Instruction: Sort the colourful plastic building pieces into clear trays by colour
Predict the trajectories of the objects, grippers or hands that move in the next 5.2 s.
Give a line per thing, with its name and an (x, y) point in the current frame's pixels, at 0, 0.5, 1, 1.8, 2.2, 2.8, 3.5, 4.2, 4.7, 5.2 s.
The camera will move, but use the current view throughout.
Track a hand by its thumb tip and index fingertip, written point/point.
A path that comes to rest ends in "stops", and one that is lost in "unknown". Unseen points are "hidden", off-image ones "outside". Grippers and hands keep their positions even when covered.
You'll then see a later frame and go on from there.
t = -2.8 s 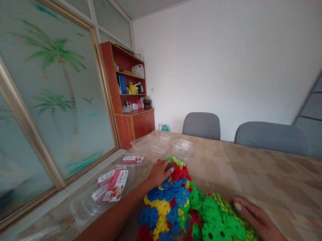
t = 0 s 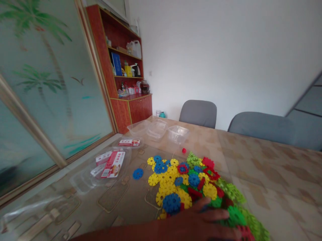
pile of colourful plastic building pieces: (196, 201) (199, 205) (199, 201) (195, 197) (193, 210) (188, 198) (183, 190) (189, 197) (198, 210) (206, 211)
left hand: outside (163, 233)/(167, 204) outside/(176, 197) outside/(229, 224) outside outside/(211, 239) (168, 170)/(165, 157) (189, 191)/(192, 168) (165, 195)/(169, 172) (180, 220)/(186, 194)

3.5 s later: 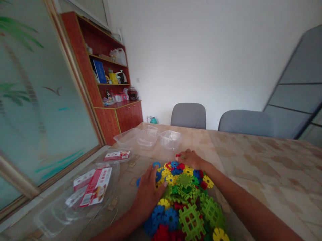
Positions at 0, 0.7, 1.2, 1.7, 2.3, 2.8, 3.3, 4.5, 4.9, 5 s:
pile of colourful plastic building pieces: (181, 202) (189, 215) (196, 226) (203, 221) (192, 211) (191, 208) (193, 208) (196, 223) (190, 217) (191, 216)
left hand: (163, 182)/(158, 167) (188, 206)/(188, 176) (161, 216)/(164, 185) outside/(185, 209) (169, 166)/(168, 158) (177, 169)/(179, 163) (181, 170)/(183, 159) (186, 167)/(190, 168) (189, 176)/(193, 169) (188, 174)/(192, 173)
right hand: (177, 150)/(175, 147) (195, 205)/(188, 207) unknown

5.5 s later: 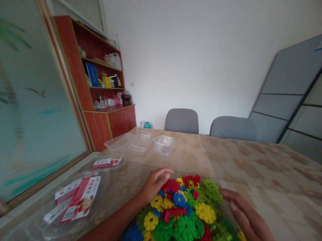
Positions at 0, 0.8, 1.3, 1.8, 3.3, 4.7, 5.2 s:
pile of colourful plastic building pieces: (181, 212) (181, 200) stops
clear plastic tray: (164, 144) (163, 139) (199, 145) (205, 154) (214, 157) (200, 159) (198, 160)
clear plastic tray: hidden (162, 146) (162, 146) (165, 147) (179, 153) (191, 144) (195, 145)
left hand: (170, 175)/(174, 174) (165, 174)/(170, 172) (163, 173)/(168, 170) (160, 160)/(165, 151) (170, 159)/(171, 160) (189, 151)/(189, 147) (192, 151)/(192, 147)
right hand: (225, 201)/(218, 191) (167, 149)/(163, 147) (204, 157)/(201, 158) (210, 166)/(207, 163) (224, 163)/(218, 162) (206, 168)/(201, 170) (214, 161)/(209, 163)

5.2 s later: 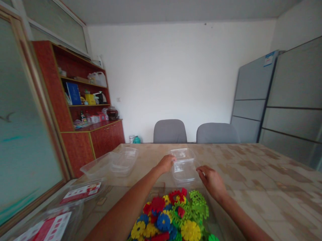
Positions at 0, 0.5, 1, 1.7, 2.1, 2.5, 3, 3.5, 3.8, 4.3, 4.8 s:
clear plastic tray: (124, 161) (124, 161) (124, 159) (125, 161) (123, 154) (130, 155) (148, 173) (152, 179) (153, 178) (156, 177) (156, 177)
clear plastic tray: hidden hidden hidden hidden (122, 165) (122, 165) (122, 165) (122, 165) (122, 165) (123, 164) (138, 159)
left hand: (179, 162)/(179, 158) (157, 164)/(161, 160) (123, 171)/(125, 168) (126, 163)/(124, 163) (121, 163)/(123, 160) (125, 165)/(130, 161) (136, 179)/(139, 180) (133, 185)/(146, 182) (132, 185)/(147, 180) (131, 171)/(130, 166) (136, 163)/(135, 159)
right hand: (199, 170)/(196, 173) (201, 168)/(197, 170) (198, 173)/(195, 174) (197, 175)/(194, 177) (197, 176)/(194, 178) (198, 176)/(195, 179) stops

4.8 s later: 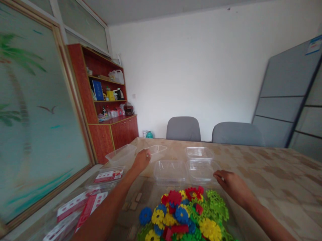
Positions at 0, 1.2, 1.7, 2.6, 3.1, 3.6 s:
clear plastic tray: (201, 171) (204, 171) (211, 173) (216, 175) stops
clear plastic tray: (198, 153) (198, 153) (204, 154) (210, 156) stops
clear plastic tray: (170, 172) (170, 172) (170, 172) (182, 171) stops
clear plastic tray: (155, 153) (176, 154) (182, 155) stops
clear plastic tray: (121, 155) (121, 155) (121, 155) (121, 155) (120, 155) (135, 146)
left hand: (153, 156)/(152, 153) (171, 160)/(172, 156) (178, 159)/(178, 156) (186, 163)/(185, 159) (145, 154)/(145, 149) (136, 155)/(135, 151)
right hand: (216, 176)/(214, 181) (216, 164)/(210, 158) (210, 162)/(208, 162) (215, 164)/(210, 165) (242, 178)/(234, 172) (262, 204)/(256, 200)

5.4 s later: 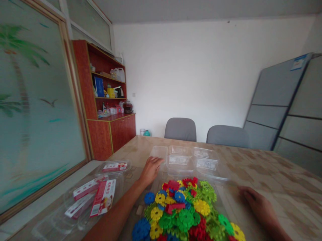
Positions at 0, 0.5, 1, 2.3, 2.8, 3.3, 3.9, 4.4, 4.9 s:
pile of colourful plastic building pieces: (182, 213) (182, 213) (182, 213) (186, 233) (184, 233) (185, 230) (183, 232) (184, 231) (186, 234)
left hand: (159, 167)/(165, 163) (157, 179)/(165, 168) (159, 185)/(165, 177) (165, 188)/(169, 184) (169, 195)/(173, 185) (165, 184)/(170, 183) (165, 185)/(168, 184) (166, 188)/(170, 187) (167, 189)/(171, 185)

